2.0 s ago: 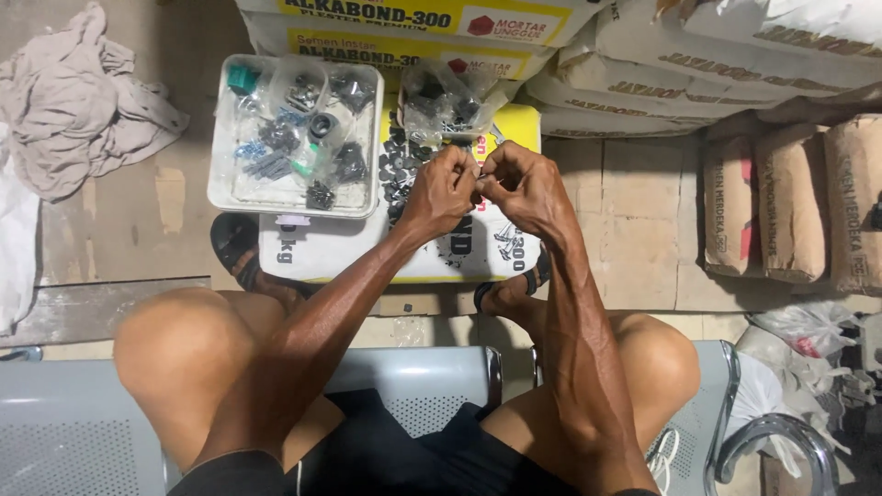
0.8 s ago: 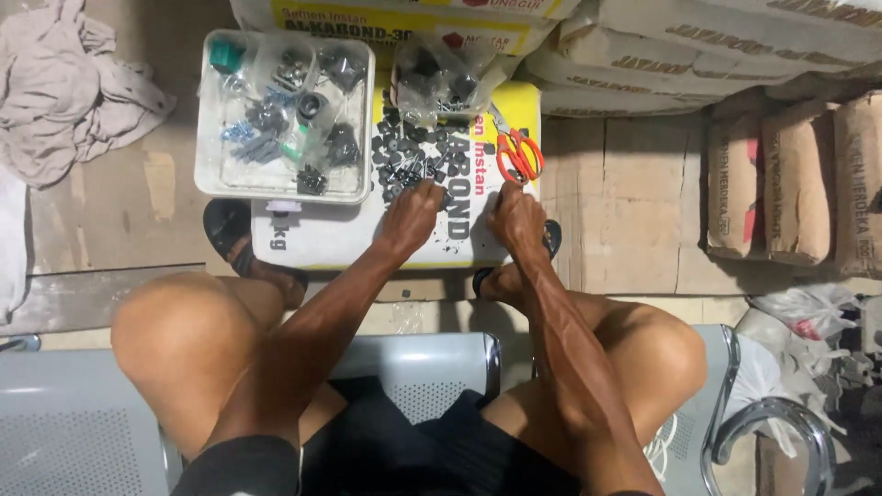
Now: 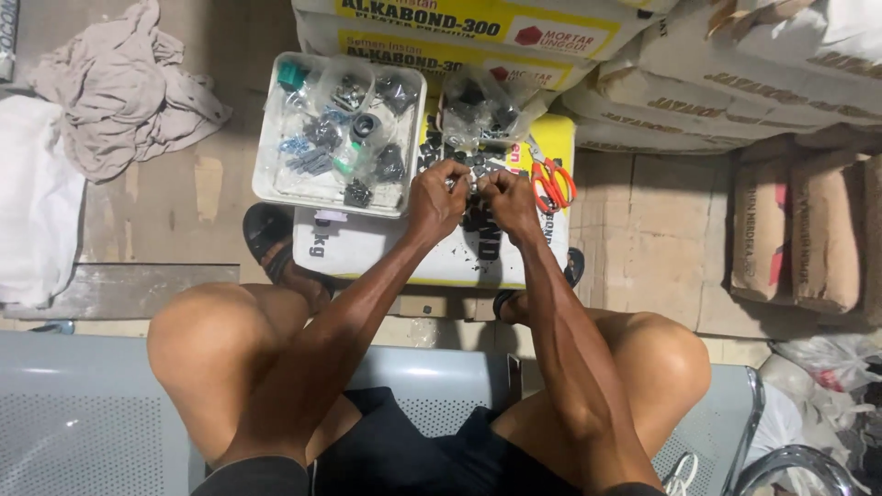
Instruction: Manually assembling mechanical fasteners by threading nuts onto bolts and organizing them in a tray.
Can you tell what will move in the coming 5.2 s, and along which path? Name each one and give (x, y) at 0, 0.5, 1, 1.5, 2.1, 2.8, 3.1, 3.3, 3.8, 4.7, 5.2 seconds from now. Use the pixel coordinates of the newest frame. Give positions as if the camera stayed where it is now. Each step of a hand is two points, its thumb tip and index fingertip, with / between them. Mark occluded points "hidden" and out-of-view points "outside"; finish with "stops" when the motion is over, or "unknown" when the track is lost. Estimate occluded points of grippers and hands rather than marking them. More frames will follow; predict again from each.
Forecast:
small round metal fastener: (473, 180) (538, 183) (522, 171) (519, 175) (520, 201) (536, 189) (531, 194) (537, 192) hidden hidden hidden
small round metal fastener: hidden hidden hidden hidden hidden hidden hidden hidden hidden (464, 203) (537, 188)
left hand: (465, 176)/(468, 173) (530, 185)/(529, 184) (517, 175)/(516, 177) (510, 181)/(506, 185) (512, 189)/(517, 190) (528, 188)/(534, 180) (521, 194)/(528, 191) (527, 192)/(533, 190) (484, 208)/(486, 210) (455, 212)/(457, 217) (529, 184)/(529, 176)
right hand: (481, 186)/(478, 189) (545, 176)/(542, 182) (534, 177)/(520, 164) (519, 181)/(519, 181) (521, 205)/(525, 195) (538, 194)/(545, 183) (536, 208)/(537, 201) (543, 212)/(543, 206) (554, 228)/(548, 221) (465, 204)/(465, 202) (547, 185)/(540, 188)

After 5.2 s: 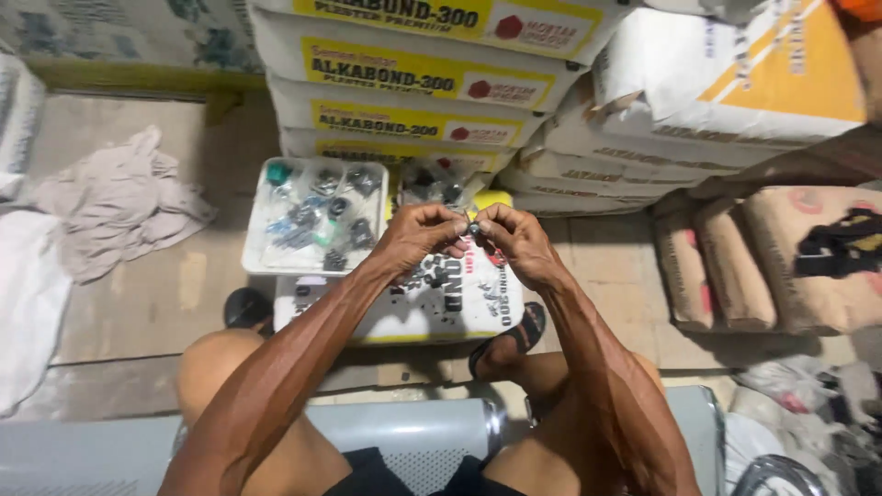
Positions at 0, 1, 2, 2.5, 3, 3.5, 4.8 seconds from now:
small round metal fastener: hidden hidden hidden hidden (431, 235) (463, 216) (464, 233)
left hand: (464, 224)/(465, 221) (463, 226)/(459, 226) (437, 261)/(438, 266) (423, 185)/(431, 185) (422, 222)/(427, 218) (456, 211)/(461, 211) (460, 233)/(465, 228)
right hand: (480, 227)/(476, 230) (467, 232)/(468, 226) (478, 268)/(475, 260) (426, 263)/(426, 255) (439, 244)/(436, 246) (471, 215)/(468, 220) (466, 240)/(468, 235)

